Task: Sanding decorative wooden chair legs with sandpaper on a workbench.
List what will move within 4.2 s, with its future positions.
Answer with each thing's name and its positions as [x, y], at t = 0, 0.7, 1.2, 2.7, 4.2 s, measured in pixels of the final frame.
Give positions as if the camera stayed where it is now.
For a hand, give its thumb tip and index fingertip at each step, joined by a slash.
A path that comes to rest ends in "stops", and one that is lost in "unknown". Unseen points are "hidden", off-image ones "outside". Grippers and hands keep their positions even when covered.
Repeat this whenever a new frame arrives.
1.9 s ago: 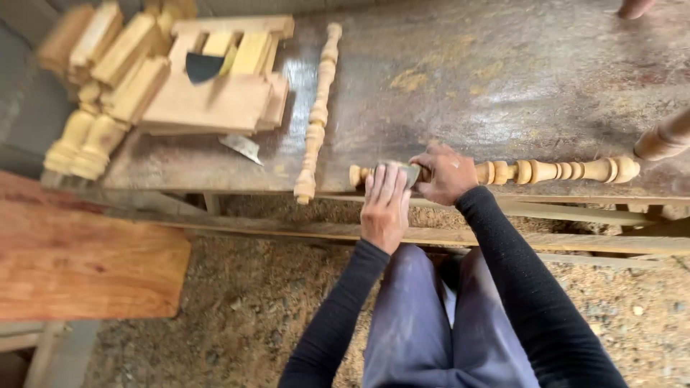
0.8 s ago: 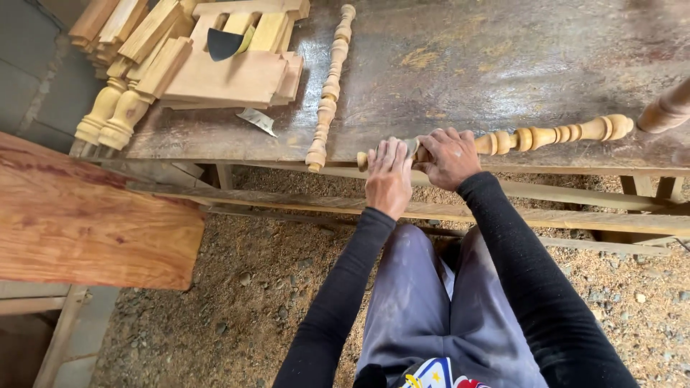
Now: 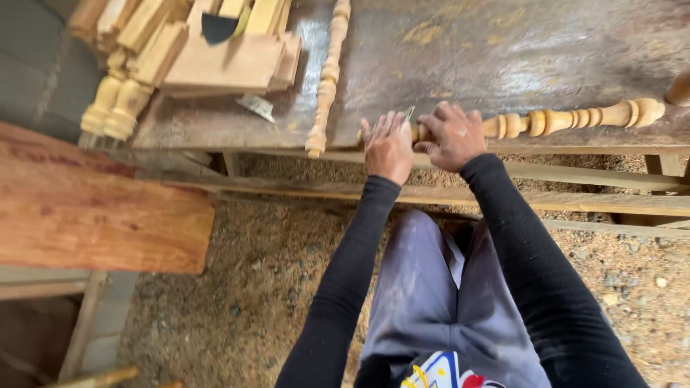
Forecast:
long turned wooden chair leg: [509, 126] [526, 117] [529, 111] [532, 114] [515, 121]
small gray piece of sandpaper: [401, 121] [393, 113] [397, 122] [377, 159] [430, 145]
left hand: [406, 133]/[399, 121] [406, 122]/[399, 110] [409, 137]/[402, 118] [352, 151]/[377, 151] [427, 122]/[430, 119]
right hand: [419, 151]/[420, 124] [434, 106]/[445, 112] [441, 98]/[450, 112] [445, 102]/[453, 110] [429, 129]/[439, 131]

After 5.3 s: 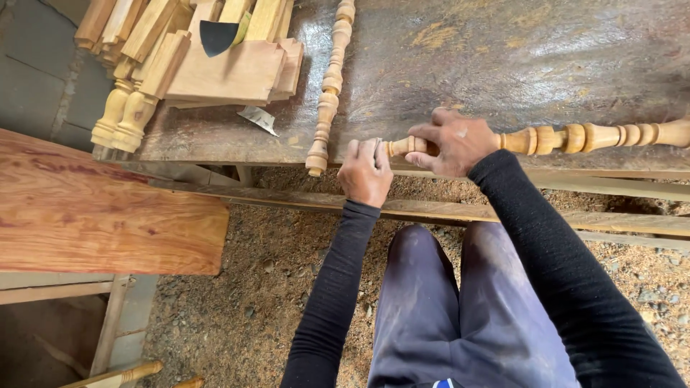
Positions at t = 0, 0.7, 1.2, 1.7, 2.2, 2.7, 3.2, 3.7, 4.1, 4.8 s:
long turned wooden chair leg: [542, 140] [542, 138] [543, 138] [535, 141] [545, 146] [548, 126] [546, 131] [550, 127] [548, 136] [558, 147]
small gray piece of sandpaper: [378, 151] [374, 131] [381, 144] [375, 189] [383, 147] [387, 139] [384, 117] [385, 121] [377, 168] [389, 124]
left hand: [381, 145]/[376, 149] [379, 138]/[375, 136] [385, 140]/[379, 138] [382, 177]/[380, 179] [388, 142]/[382, 145] [389, 138]/[386, 139] [392, 128]/[381, 119] [391, 125]/[384, 131] [382, 162]/[380, 165] [397, 124]/[386, 134]
right hand: [411, 161]/[424, 136] [407, 160]/[430, 133] [409, 163]/[429, 138] [408, 151]/[420, 133] [409, 148]/[434, 135] [407, 154]/[432, 138] [405, 148]/[430, 134] [410, 161]/[425, 125] [412, 151]/[426, 131] [411, 149]/[433, 132]

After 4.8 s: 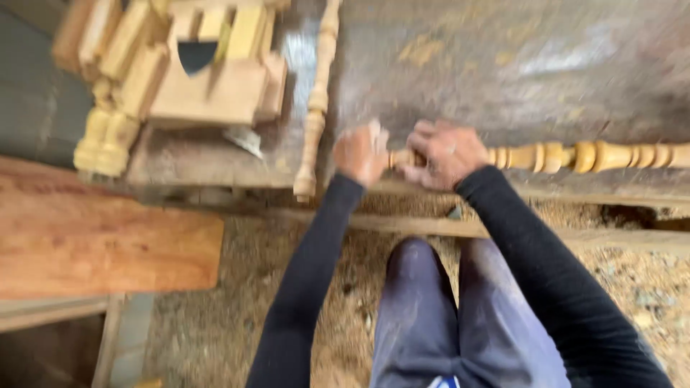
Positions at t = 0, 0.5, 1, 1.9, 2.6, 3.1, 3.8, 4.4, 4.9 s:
small gray piece of sandpaper: [377, 135] [383, 162] [382, 132] [372, 172] [381, 159] [385, 161] [391, 152] [377, 187] [384, 155]
left hand: [385, 135]/[375, 145] [386, 152]/[382, 161] [383, 140]/[378, 143] [377, 167]/[373, 169] [384, 150]/[378, 159] [389, 158]/[382, 157] [394, 150]/[388, 146] [378, 179]/[377, 179] [385, 150]/[383, 152]
right hand: [400, 163]/[421, 144] [401, 169]/[424, 150] [402, 165]/[421, 148] [405, 168]/[413, 146] [401, 177]/[415, 153] [401, 174]/[421, 159] [404, 162]/[420, 151] [404, 165]/[414, 148] [411, 174]/[414, 149]

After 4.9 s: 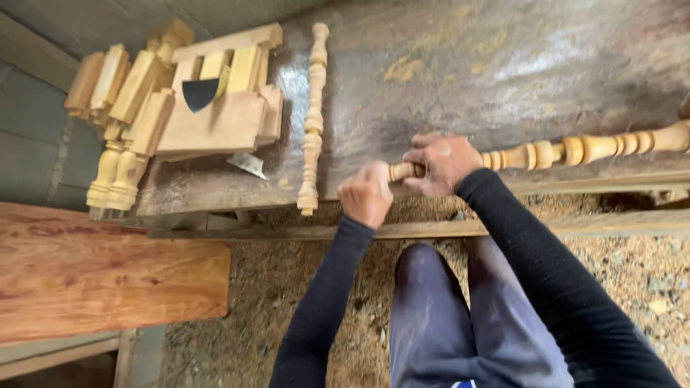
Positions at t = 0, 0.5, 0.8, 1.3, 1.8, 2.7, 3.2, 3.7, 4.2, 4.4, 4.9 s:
long turned wooden chair leg: [540, 154] [541, 167] [541, 166] [547, 162] [533, 169] [535, 173] [536, 173] [532, 166] [516, 172] stops
small gray piece of sandpaper: [383, 172] [384, 204] [381, 165] [386, 167] [380, 193] [371, 172] [359, 196] [368, 170] [383, 160] [390, 156] [394, 161]
left hand: [384, 168]/[381, 170] [394, 190]/[387, 201] [387, 164]/[381, 176] [390, 156]/[386, 165] [392, 196]/[389, 200] [385, 169]/[379, 179] [368, 185]/[366, 189] [385, 166]/[381, 172] [376, 157]/[376, 152] [385, 155]/[391, 148] [389, 161]/[396, 159]
right hand: [409, 189]/[411, 165] [410, 193]/[414, 168] [411, 194]/[412, 169] [413, 197]/[413, 169] [410, 199]/[410, 167] [410, 195]/[407, 171] [403, 194]/[397, 169] [402, 187]/[400, 165] [393, 174]/[394, 160] [394, 180]/[398, 165] [397, 173]/[394, 163]

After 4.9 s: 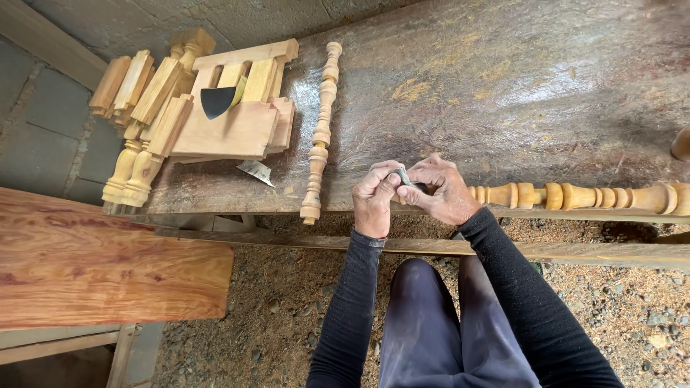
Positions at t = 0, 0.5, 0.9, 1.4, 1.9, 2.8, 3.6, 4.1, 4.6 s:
long turned wooden chair leg: [523, 196] [523, 196] [523, 196] [530, 195] [534, 187] [541, 180] [530, 190] [537, 183] [535, 192]
small gray piece of sandpaper: [401, 177] [404, 189] [404, 189] [375, 196] [385, 164] [382, 177] [380, 207] [384, 165] [382, 195]
left hand: [396, 176]/[403, 175] [397, 177]/[403, 172] [394, 170]/[400, 168] [377, 187]/[374, 192] [383, 173]/[380, 175] [386, 179]/[381, 185] [387, 201]/[387, 199] [390, 170]/[385, 175] [389, 183]/[385, 195]
right hand: [403, 189]/[401, 178] [406, 188]/[403, 179] [408, 190]/[407, 185] [404, 207]/[415, 185] [405, 207]/[413, 183] [409, 198]/[413, 176] [405, 205]/[409, 178] [409, 201]/[406, 179] [417, 201]/[410, 180]

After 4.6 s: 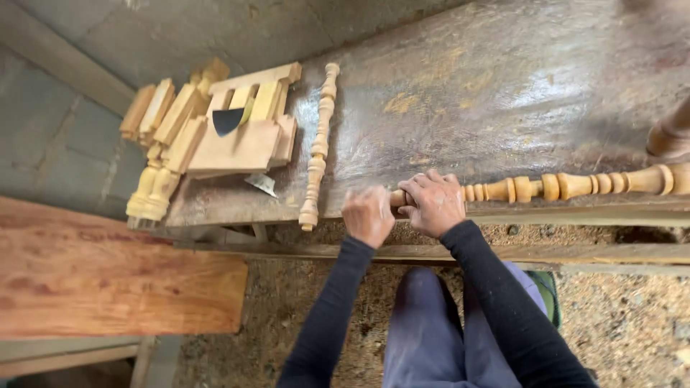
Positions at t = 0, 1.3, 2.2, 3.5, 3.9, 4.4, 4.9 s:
long turned wooden chair leg: [521, 190] [522, 181] [522, 182] [528, 183] [524, 187] [532, 177] [524, 166]
small gray piece of sandpaper: [379, 196] [378, 196] [385, 198] [407, 196] [403, 204] [410, 177] [415, 147]
left hand: [386, 186]/[382, 197] [384, 198]/[380, 200] [390, 192]/[388, 195] [413, 197]/[411, 200] [405, 202]/[405, 201] [410, 179]/[407, 181] [421, 156]/[415, 164]
right hand: [412, 202]/[404, 182] [414, 210]/[406, 187] [433, 208]/[430, 183] [427, 203]/[433, 183] [422, 191]/[437, 183] [427, 188]/[440, 176] [431, 190]/[433, 165]

